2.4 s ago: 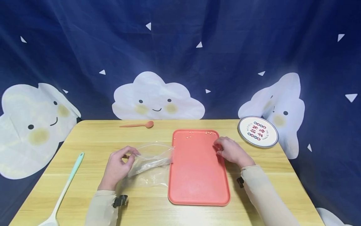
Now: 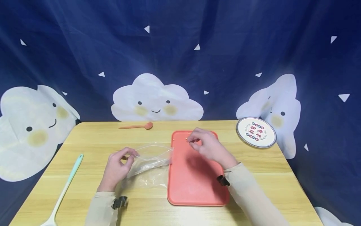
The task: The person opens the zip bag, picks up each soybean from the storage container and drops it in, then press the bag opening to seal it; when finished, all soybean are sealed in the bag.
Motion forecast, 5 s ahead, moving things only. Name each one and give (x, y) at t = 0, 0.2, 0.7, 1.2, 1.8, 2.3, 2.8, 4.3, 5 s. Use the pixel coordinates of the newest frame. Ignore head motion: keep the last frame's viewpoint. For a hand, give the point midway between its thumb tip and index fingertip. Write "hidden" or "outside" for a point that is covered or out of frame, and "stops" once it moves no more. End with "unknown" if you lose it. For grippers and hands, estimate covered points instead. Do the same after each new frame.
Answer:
small yellow soybean: (188, 141) (182, 143) (161, 147) (153, 151) hidden hidden hidden hidden hidden
small yellow soybean: (173, 148) (173, 148) (173, 148) (173, 148) (173, 148) (173, 148) (173, 148) (179, 142) (179, 141)
right hand: (187, 144) (181, 146) (160, 149) (151, 152) (168, 141) (177, 147) (174, 149) (177, 143) (177, 142)

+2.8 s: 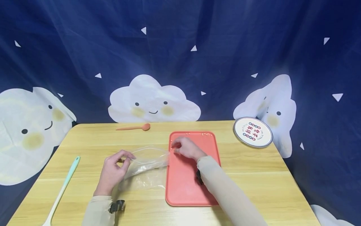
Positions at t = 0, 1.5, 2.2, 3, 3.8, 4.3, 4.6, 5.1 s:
small yellow soybean: (171, 149) (177, 143) (176, 141) (157, 149) hidden hidden hidden hidden
right hand: (171, 149) (175, 144) (174, 143) (155, 151) (148, 155) (172, 138) (184, 139) (185, 141)

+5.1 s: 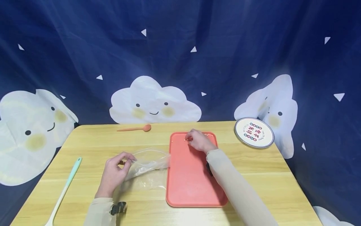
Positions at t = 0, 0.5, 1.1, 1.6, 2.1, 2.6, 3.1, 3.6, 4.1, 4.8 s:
small yellow soybean: (188, 139) (188, 139) (189, 138) (190, 140) (189, 139) (174, 144) (157, 150) (149, 155) hidden hidden
right hand: (185, 142) (186, 140) (188, 141) (189, 141) (187, 140) (172, 145) (156, 151) (148, 156) (164, 146) (204, 135)

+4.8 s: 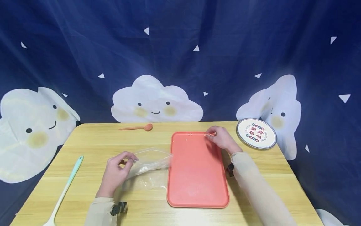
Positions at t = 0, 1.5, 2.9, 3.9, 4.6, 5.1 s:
small yellow soybean: (210, 134) (208, 135) (180, 145) (151, 157) hidden hidden
right hand: (206, 135) (207, 137) (179, 146) (150, 157) (174, 144) (204, 144)

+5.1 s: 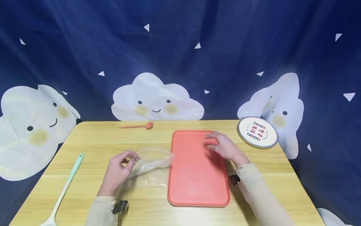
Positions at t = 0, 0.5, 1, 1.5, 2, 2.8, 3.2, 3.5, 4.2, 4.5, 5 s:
small yellow soybean: (217, 144) (217, 144) (217, 144) (214, 142) (212, 141) (192, 142) (174, 147) (161, 152) hidden hidden hidden
right hand: (205, 143) (215, 144) (216, 145) (216, 144) (212, 142) (191, 144) (173, 150) (160, 154) (155, 153) (175, 139) (204, 133)

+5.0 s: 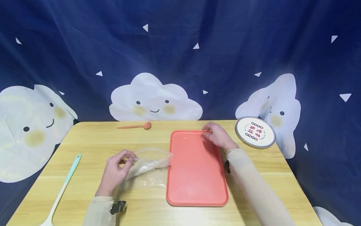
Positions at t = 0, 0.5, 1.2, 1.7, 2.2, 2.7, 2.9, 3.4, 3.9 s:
small yellow soybean: (204, 134) (204, 134) (205, 133) (206, 131) (200, 132) (188, 136) (181, 138) (161, 146) hidden
right hand: (203, 133) (203, 135) (205, 136) (206, 132) (199, 133) (187, 138) (180, 140) (160, 148) (151, 153)

